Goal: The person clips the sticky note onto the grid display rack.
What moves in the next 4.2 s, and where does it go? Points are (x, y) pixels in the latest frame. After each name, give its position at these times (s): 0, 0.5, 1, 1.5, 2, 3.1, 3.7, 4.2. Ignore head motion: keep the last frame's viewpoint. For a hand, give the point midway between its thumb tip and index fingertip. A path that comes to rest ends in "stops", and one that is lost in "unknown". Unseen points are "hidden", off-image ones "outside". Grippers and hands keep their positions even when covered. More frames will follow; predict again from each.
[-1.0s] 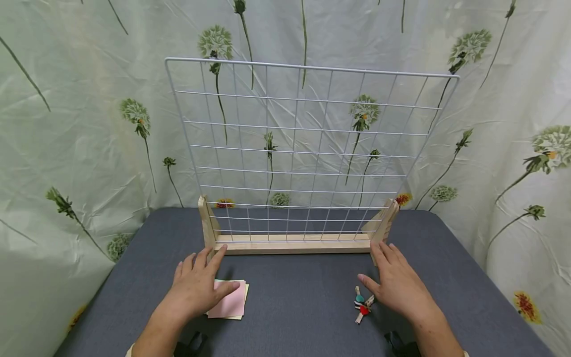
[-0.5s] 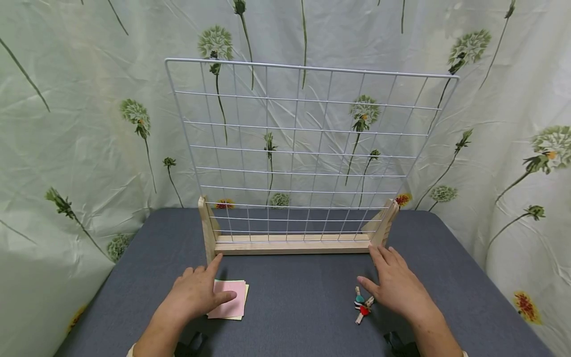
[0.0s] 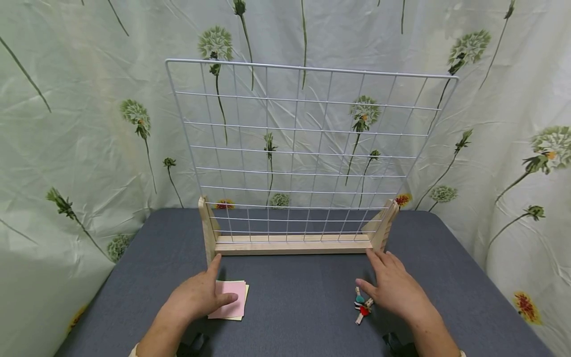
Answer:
pink sticky note: (228, 299) (228, 299) (230, 298) (230, 296) (229, 295) (224, 289) (223, 287) (225, 285)
left hand: (225, 277) (228, 284) (226, 290) (224, 292) (220, 293) (215, 280) (212, 273) (213, 269)
right hand: (360, 268) (353, 292) (351, 309) (354, 302) (354, 302) (354, 311) (357, 305) (356, 304)

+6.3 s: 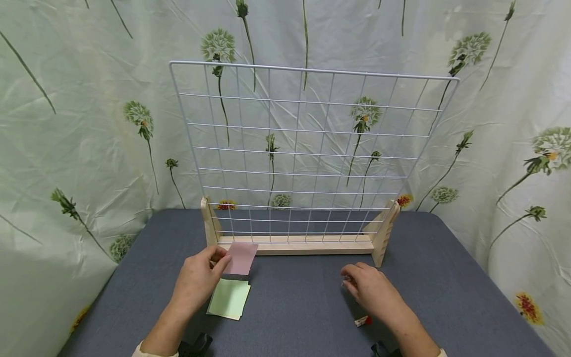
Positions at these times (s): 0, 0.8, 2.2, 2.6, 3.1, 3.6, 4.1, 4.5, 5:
pink sticky note: (240, 258) (243, 252) (246, 236) stops
small wooden clothespin: hidden hidden (330, 268) (330, 267) (325, 263) (306, 254) (293, 244) (281, 234) (264, 222)
left hand: (225, 259) (227, 254) (229, 237) stops
right hand: (341, 283) (331, 278) (329, 267) (329, 268) (322, 266) (302, 258) (285, 246) (272, 234) (256, 222)

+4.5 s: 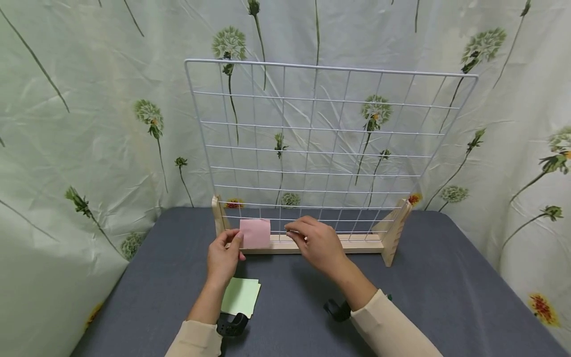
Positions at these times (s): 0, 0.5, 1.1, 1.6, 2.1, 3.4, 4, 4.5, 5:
small wooden clothespin: (293, 233) (276, 221) (263, 217) (257, 218) (255, 217) (252, 217) (250, 216) (249, 215) (249, 211)
right hand: (283, 233) (268, 221) (257, 216) (252, 215) (250, 214) stops

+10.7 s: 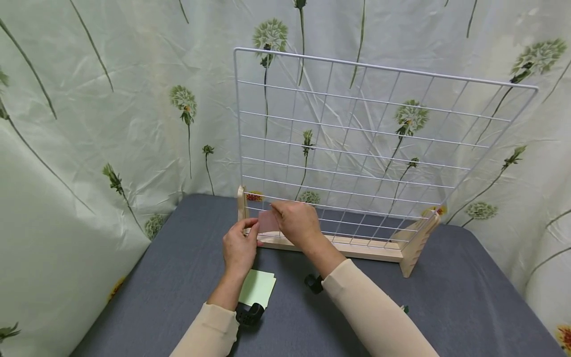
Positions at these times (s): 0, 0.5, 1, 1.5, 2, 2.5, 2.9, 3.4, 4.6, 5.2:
left hand: (255, 223) (254, 221) (259, 223) (269, 225) (282, 235) (281, 246) (280, 254) (273, 260) (247, 282) (249, 276)
right hand: (269, 210) (276, 204) (289, 212) (299, 221) (312, 239) (330, 262) (350, 271) (385, 284) (386, 303) (383, 303)

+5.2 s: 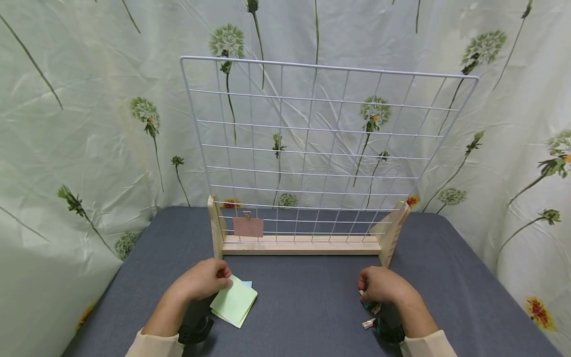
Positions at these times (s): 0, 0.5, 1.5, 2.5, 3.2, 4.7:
green sticky note: (235, 298) (240, 281) (247, 273) (259, 261) (266, 257) (283, 237)
wooden clothespin with teal decoration: (362, 294) (358, 284) (353, 267) (346, 259) (344, 250) (315, 217)
left hand: (226, 285) (232, 269) (236, 263) (245, 256) (250, 249) (266, 234)
right hand: (362, 298) (358, 289) (350, 273) (346, 262) (341, 248) (312, 217)

